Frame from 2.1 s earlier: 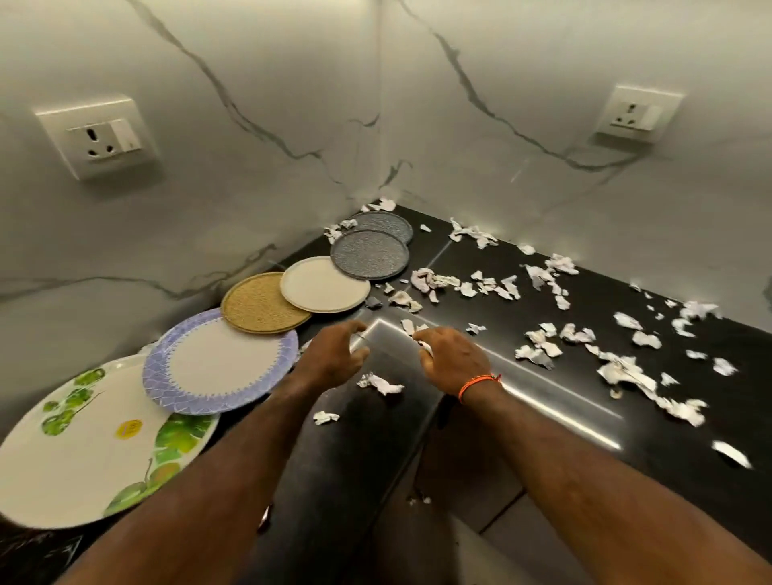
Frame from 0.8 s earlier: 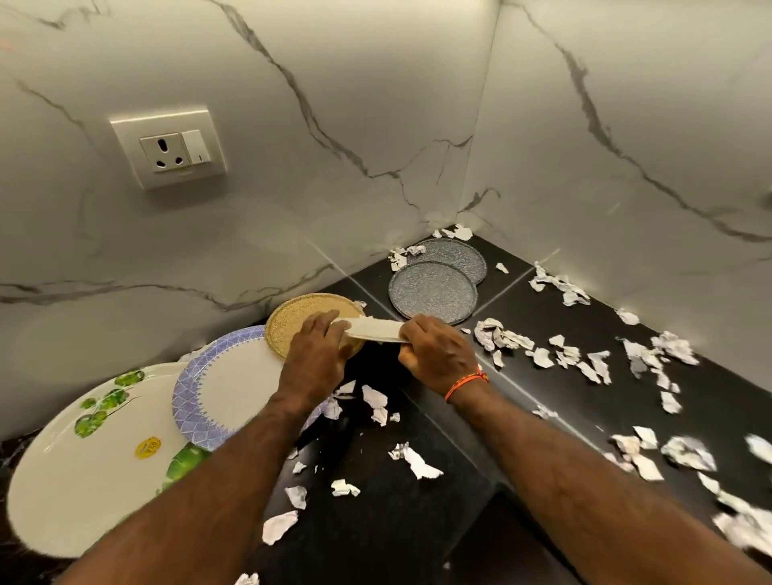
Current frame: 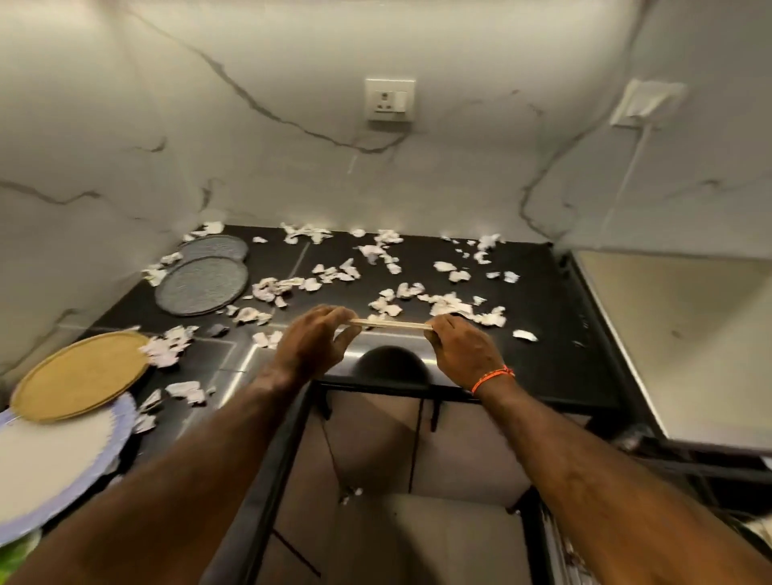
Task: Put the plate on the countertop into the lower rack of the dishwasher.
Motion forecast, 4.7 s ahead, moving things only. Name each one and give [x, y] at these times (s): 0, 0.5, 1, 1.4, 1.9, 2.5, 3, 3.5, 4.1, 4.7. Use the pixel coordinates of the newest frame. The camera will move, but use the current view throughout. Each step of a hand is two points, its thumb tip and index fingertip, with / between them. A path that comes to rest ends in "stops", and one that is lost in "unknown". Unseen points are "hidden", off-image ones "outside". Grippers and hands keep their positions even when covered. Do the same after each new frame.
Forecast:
small white plate: [391, 324] [645, 437] [760, 579] [707, 564] [647, 544] [659, 550] [647, 552] [673, 543] hidden hidden
left hand: [356, 329]/[353, 323] [605, 412]/[599, 399] [737, 556]/[725, 536] [683, 559]/[686, 546] [624, 544]/[632, 535] [647, 550]/[641, 538] [621, 537]/[624, 536] [649, 537]/[654, 521] [628, 501]/[617, 470] [350, 416]/[346, 394]
right hand: [430, 331]/[431, 328] [694, 462]/[687, 441] outside outside outside/[642, 579] outside [639, 583]/[640, 577] outside/[677, 577] [674, 529]/[653, 505] [383, 398]/[367, 385]

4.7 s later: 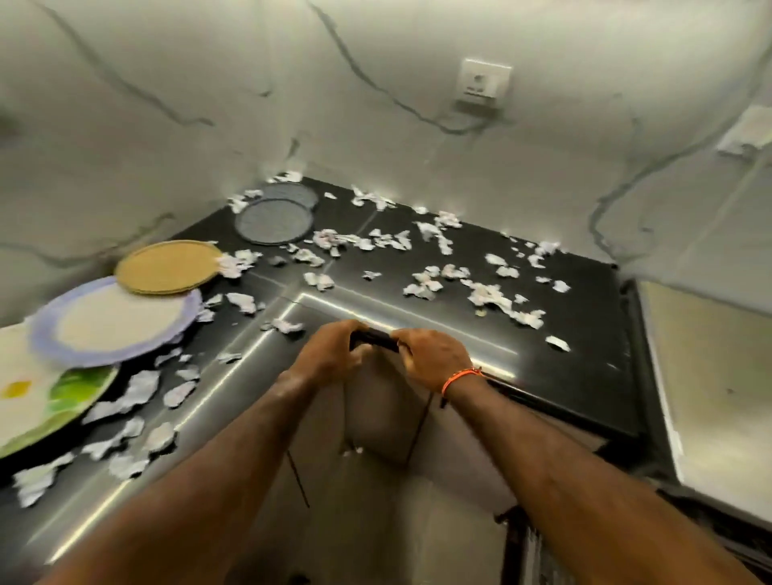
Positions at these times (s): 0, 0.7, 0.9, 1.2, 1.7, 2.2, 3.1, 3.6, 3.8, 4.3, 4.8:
small yellow speckled plate: [169, 267] [169, 267] [169, 267] [169, 267] [156, 262] [229, 274] [449, 361] [615, 513] [659, 571] outside outside
left hand: [367, 352]/[369, 335] [189, 308]/[178, 293] [172, 301]/[157, 289] [159, 300]/[144, 292] [150, 288]/[111, 262] [199, 286]/[202, 274] [429, 365]/[424, 344] [595, 508]/[603, 498] [657, 567]/[646, 555] outside/[637, 574] outside/[614, 578]
right hand: [400, 346]/[389, 333] [235, 285]/[224, 278] [216, 278]/[205, 273] [204, 279]/[190, 276] [191, 260]/[179, 255] [263, 279]/[257, 272] [487, 391]/[483, 374] [651, 583]/[640, 549] outside outside outside

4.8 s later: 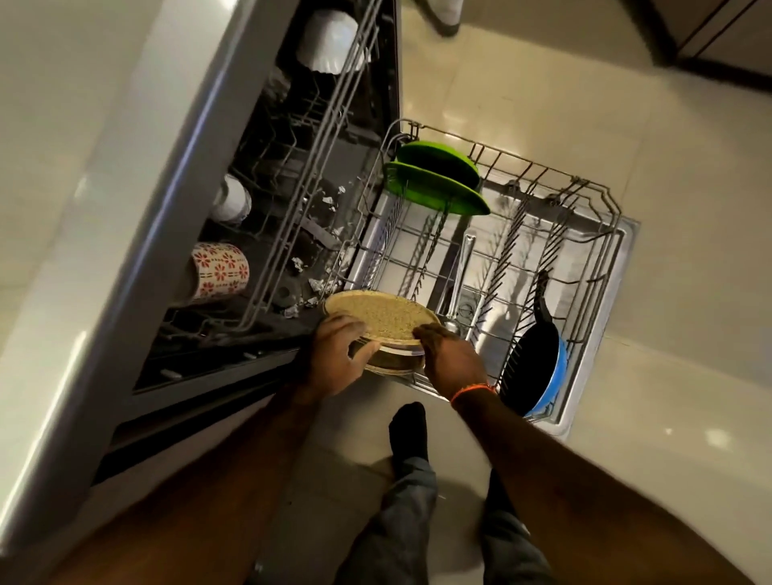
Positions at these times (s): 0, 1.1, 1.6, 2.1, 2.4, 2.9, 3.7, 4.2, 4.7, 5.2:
left hand: [374, 348]/[366, 335] [363, 327]/[368, 318] [356, 343]/[350, 314] outside/[269, 542] outside unknown
right hand: [428, 351]/[414, 329] [421, 341]/[413, 323] [414, 359]/[408, 336] [367, 563]/[330, 510] outside unknown

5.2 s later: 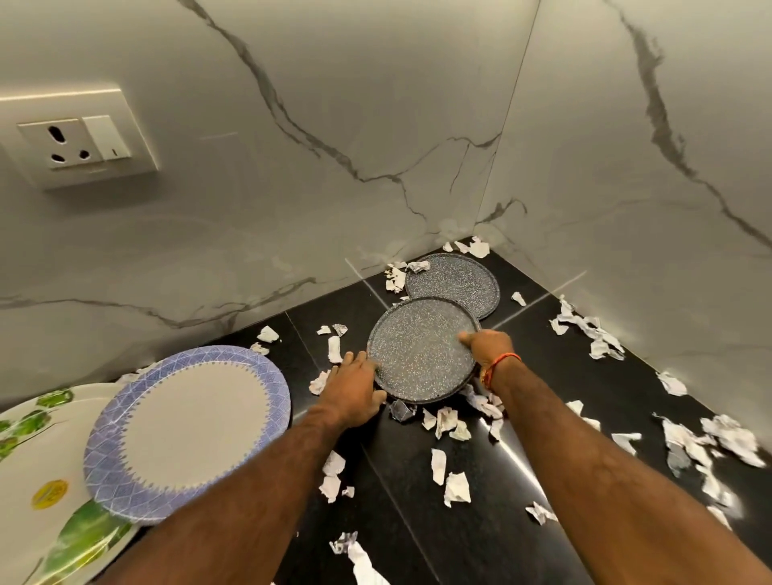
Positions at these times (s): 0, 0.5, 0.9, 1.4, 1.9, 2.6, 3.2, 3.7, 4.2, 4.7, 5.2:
grey speckled plate: [423, 350] [457, 420] outside hidden hidden hidden outside outside hidden hidden hidden
left hand: [387, 393]/[376, 361] [390, 396]/[401, 378] outside unknown
right hand: [459, 336]/[460, 342] [520, 413]/[520, 408] outside unknown

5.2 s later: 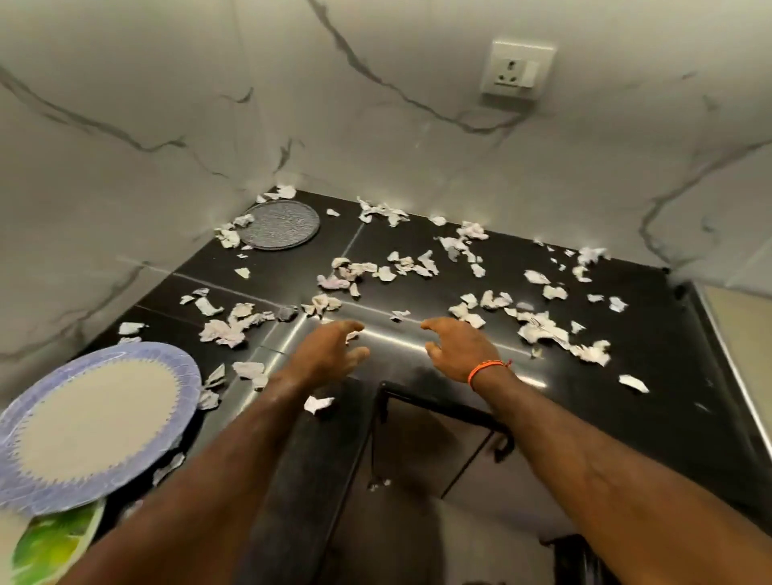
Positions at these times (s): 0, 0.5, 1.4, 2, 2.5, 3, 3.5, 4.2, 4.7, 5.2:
grey speckled plate: [277, 224] [277, 224] [278, 237] [317, 253] [390, 296] [502, 368] [698, 537] outside outside outside
left hand: [367, 352]/[362, 329] [306, 277]/[294, 261] [263, 240]/[260, 239] [283, 267]/[291, 248] [362, 317]/[366, 303] [497, 393]/[490, 373] outside/[730, 582] outside outside outside
right hand: [431, 345]/[422, 324] [337, 258]/[328, 248] [324, 245]/[314, 234] [354, 251]/[340, 245] [429, 308]/[416, 295] [548, 424]/[541, 399] outside outside outside outside

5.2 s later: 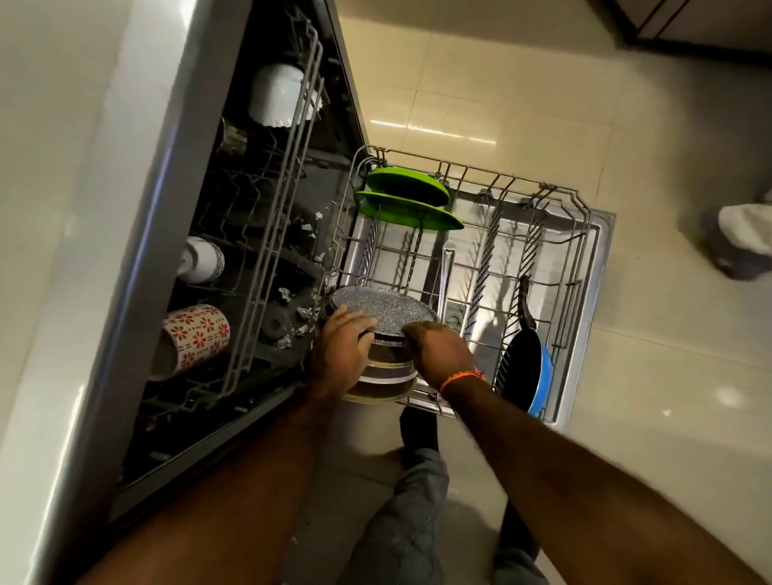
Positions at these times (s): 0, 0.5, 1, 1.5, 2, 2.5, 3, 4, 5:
left hand: [369, 336]/[371, 320] [380, 346]/[373, 317] [344, 580]/[336, 528] outside unknown
right hand: [409, 344]/[407, 337] [414, 352]/[406, 319] [400, 535]/[356, 478] outside unknown

